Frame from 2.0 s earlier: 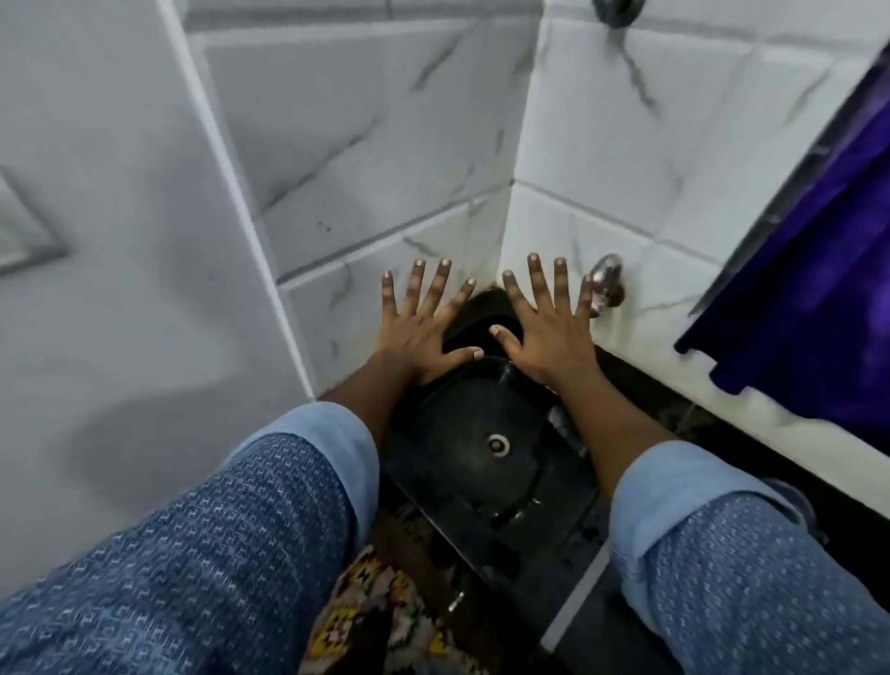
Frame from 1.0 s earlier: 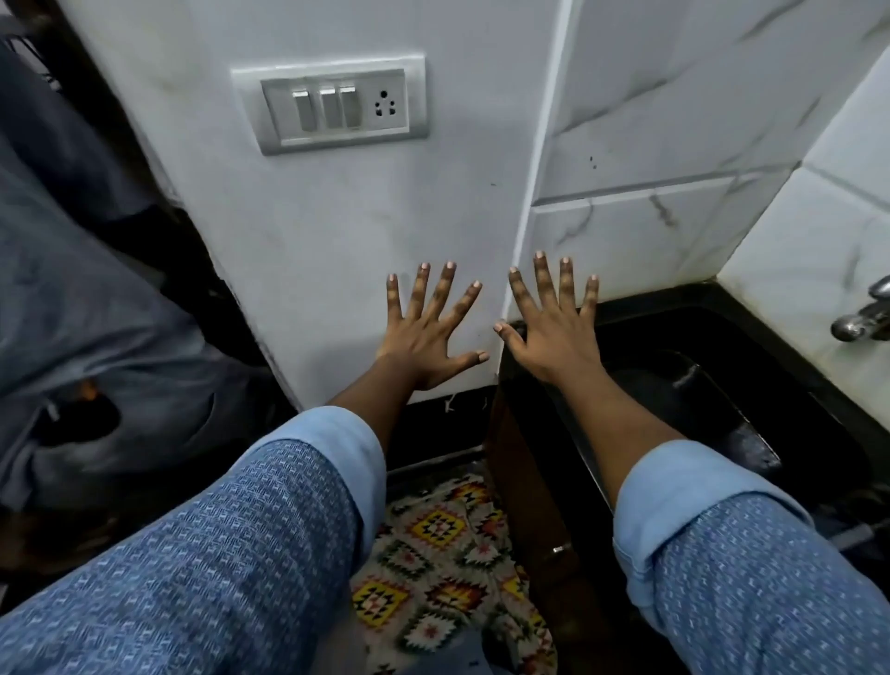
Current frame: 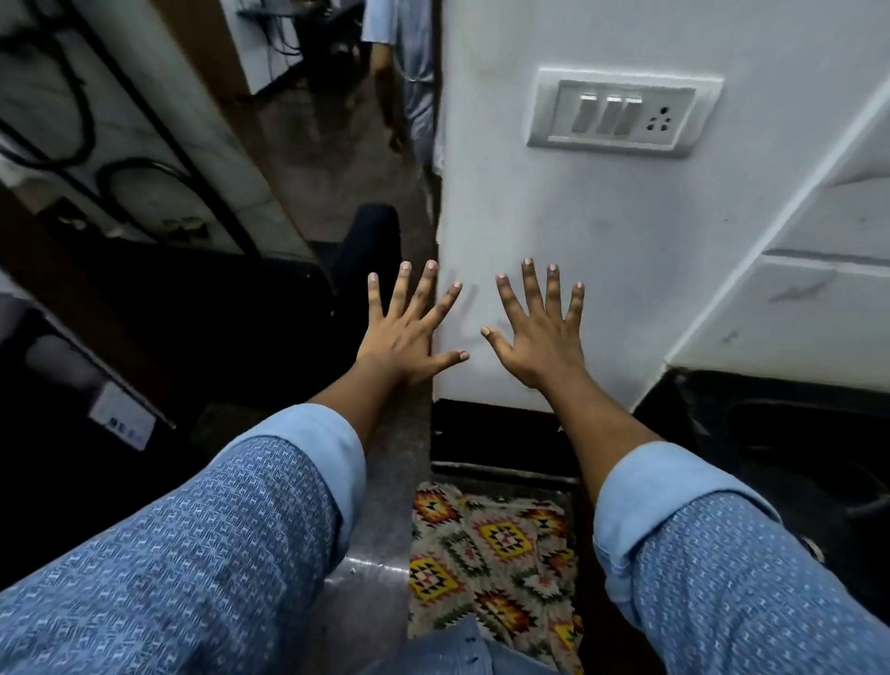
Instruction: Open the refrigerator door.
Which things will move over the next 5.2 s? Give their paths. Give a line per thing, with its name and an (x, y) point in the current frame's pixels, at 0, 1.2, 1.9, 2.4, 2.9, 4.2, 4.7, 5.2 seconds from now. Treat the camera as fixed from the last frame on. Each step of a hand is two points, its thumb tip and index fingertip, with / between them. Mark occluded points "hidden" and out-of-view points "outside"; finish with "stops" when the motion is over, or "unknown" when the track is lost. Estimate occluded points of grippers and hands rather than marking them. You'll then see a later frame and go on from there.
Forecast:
maroon refrigerator door: (70, 445) (70, 445) outside outside outside (131, 625) (238, 503) (258, 441)
left hand: (469, 348)/(451, 278) (66, 653)/outside outside outside outside (59, 557)/(147, 465) (225, 414)/(272, 331) (290, 381)/(295, 289)
right hand: (489, 329)/(508, 276) (73, 584)/(28, 509) outside outside outside (122, 641)/(158, 502) (325, 418)/(309, 337) (347, 354)/(334, 280)

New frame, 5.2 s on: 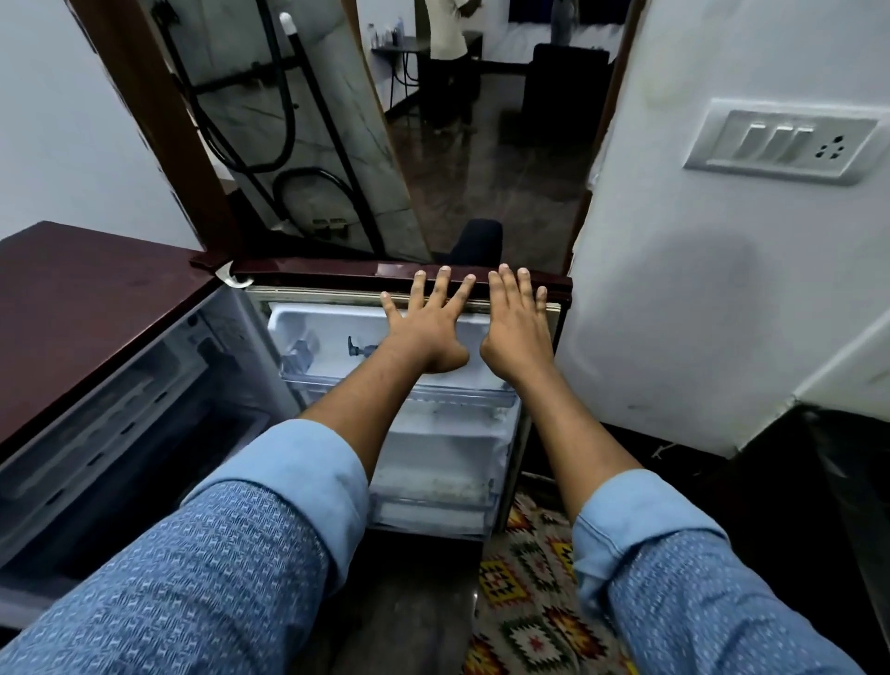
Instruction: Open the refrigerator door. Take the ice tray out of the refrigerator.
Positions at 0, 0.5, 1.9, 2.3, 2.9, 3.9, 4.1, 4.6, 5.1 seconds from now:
maroon refrigerator door: (417, 397) (415, 380) (454, 375) stops
white ice cube tray: hidden hidden (81, 416) (96, 428) (118, 447) (295, 405) (368, 388) (571, 413) (811, 498)
left hand: (456, 349)/(468, 274) (447, 384)/(441, 324) (89, 438)/(8, 446) unknown
right hand: (500, 334)/(499, 270) (489, 348)/(501, 289) (142, 403)/(136, 380) unknown

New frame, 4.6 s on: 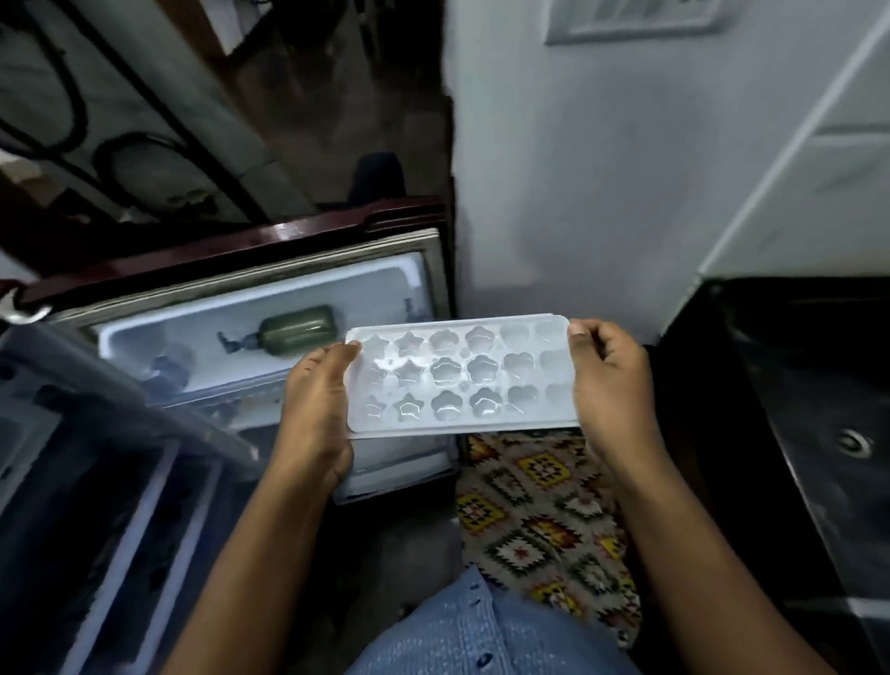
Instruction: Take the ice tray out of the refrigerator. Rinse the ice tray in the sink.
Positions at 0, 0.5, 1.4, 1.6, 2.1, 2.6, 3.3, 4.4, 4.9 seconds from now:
white ice cube tray: (462, 376) (714, 397) outside outside outside outside outside outside outside
left hand: (361, 348)/(367, 349) (605, 339)/(607, 340) outside outside outside outside outside outside outside
right hand: (576, 321)/(560, 337) (848, 378)/(837, 387) outside outside outside outside outside outside outside

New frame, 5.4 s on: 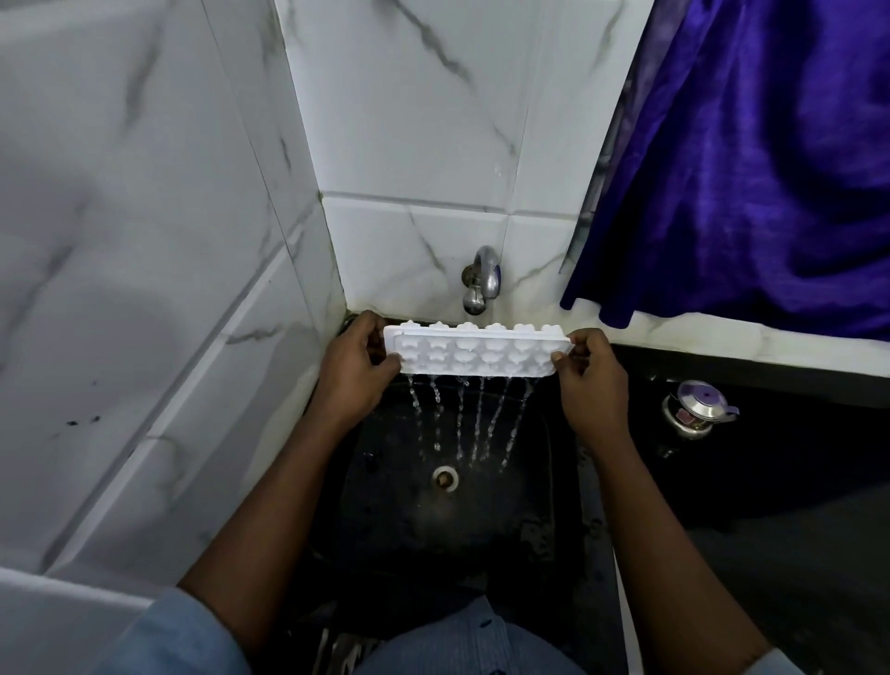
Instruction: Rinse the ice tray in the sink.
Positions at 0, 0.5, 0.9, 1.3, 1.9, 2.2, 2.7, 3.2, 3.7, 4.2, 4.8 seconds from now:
white ice cube tray: (476, 351) (473, 344) (470, 351) (476, 370) (433, 374) (421, 357) (409, 352) (431, 361) (435, 366) (456, 366) (497, 365)
left hand: (393, 363)/(389, 343) (391, 359)/(378, 352) (382, 374)/(379, 362) (395, 367)/(392, 358) (362, 357)/(388, 366) (348, 348)/(376, 352) (332, 344)/(364, 349) (354, 346)/(381, 351) (359, 350)/(387, 355) (381, 346)/(408, 354) (428, 344)/(454, 351)
right hand: (558, 354)/(564, 344) (559, 353)/(564, 348) (554, 362)/(557, 355) (555, 359)/(562, 341) (496, 343)/(489, 340) (488, 309)/(479, 314) (476, 309)/(474, 305) (480, 303)/(478, 300) (486, 298)/(473, 302) (523, 295)/(519, 311) (555, 333)/(549, 343)

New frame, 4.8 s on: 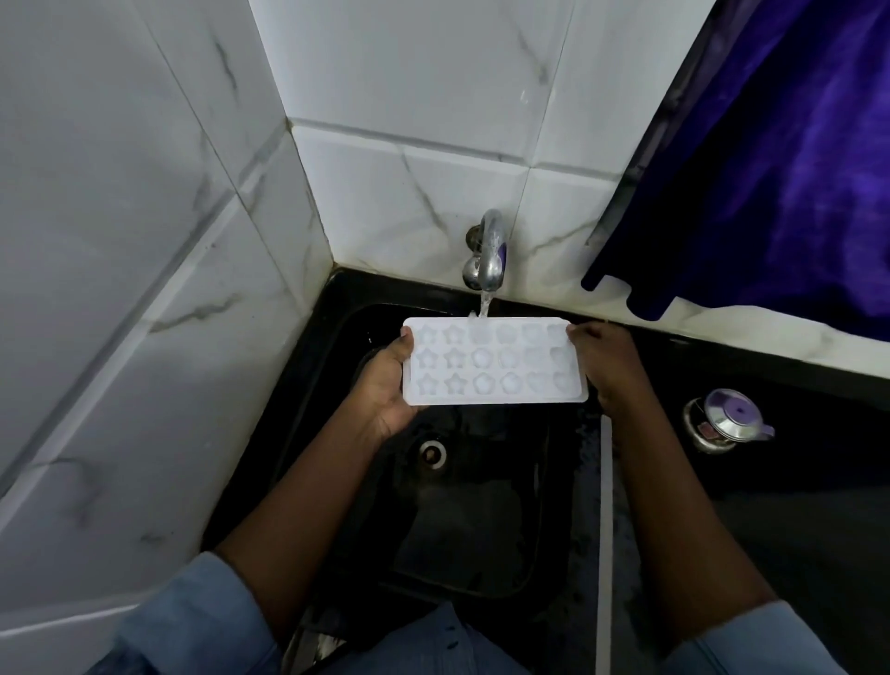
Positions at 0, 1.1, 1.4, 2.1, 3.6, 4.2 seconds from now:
white ice cube tray: (494, 360) (478, 356) (428, 356) (427, 342) (511, 396) (413, 352)
left hand: (412, 331)/(444, 340) (390, 336)/(417, 342) (337, 340)/(369, 345) (336, 326)/(369, 329) (461, 324)/(476, 342) (335, 324)/(365, 340)
right hand: (570, 326)/(560, 338) (559, 314)/(548, 322) (504, 313)/(495, 323) (504, 302)/(496, 306) (605, 421)/(596, 416) (495, 303)/(487, 311)

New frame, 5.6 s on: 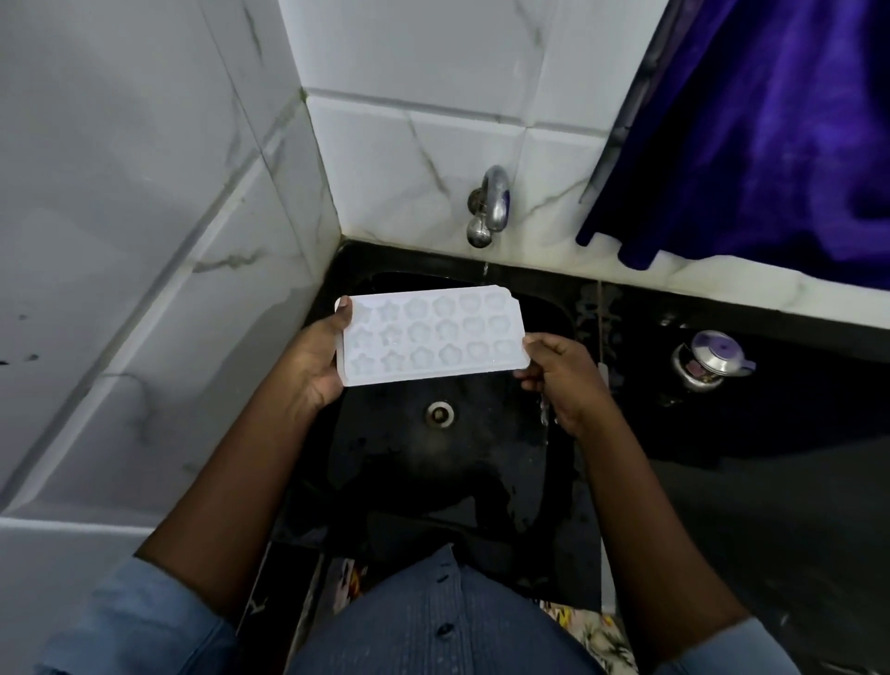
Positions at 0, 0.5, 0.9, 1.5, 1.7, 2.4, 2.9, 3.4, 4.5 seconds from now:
white ice cube tray: (432, 335) (418, 347) (407, 345) (403, 361) (403, 364) (407, 372) (411, 375) (408, 375) (403, 378)
left hand: (351, 301)/(380, 314) (328, 318)/(371, 316) (315, 316)/(353, 317) (316, 329)/(354, 329) (314, 331)/(355, 332) (317, 343)/(361, 341) (318, 343)/(360, 344) (314, 343)/(358, 342) (307, 346)/(349, 345)
right hand: (527, 341)/(516, 344) (513, 355)/(501, 357) (506, 345)/(496, 336) (465, 353)/(472, 329) (460, 349)/(470, 330) (463, 344)/(472, 336) (464, 354)/(473, 344) (462, 351)/(468, 343) (452, 359)/(465, 347)

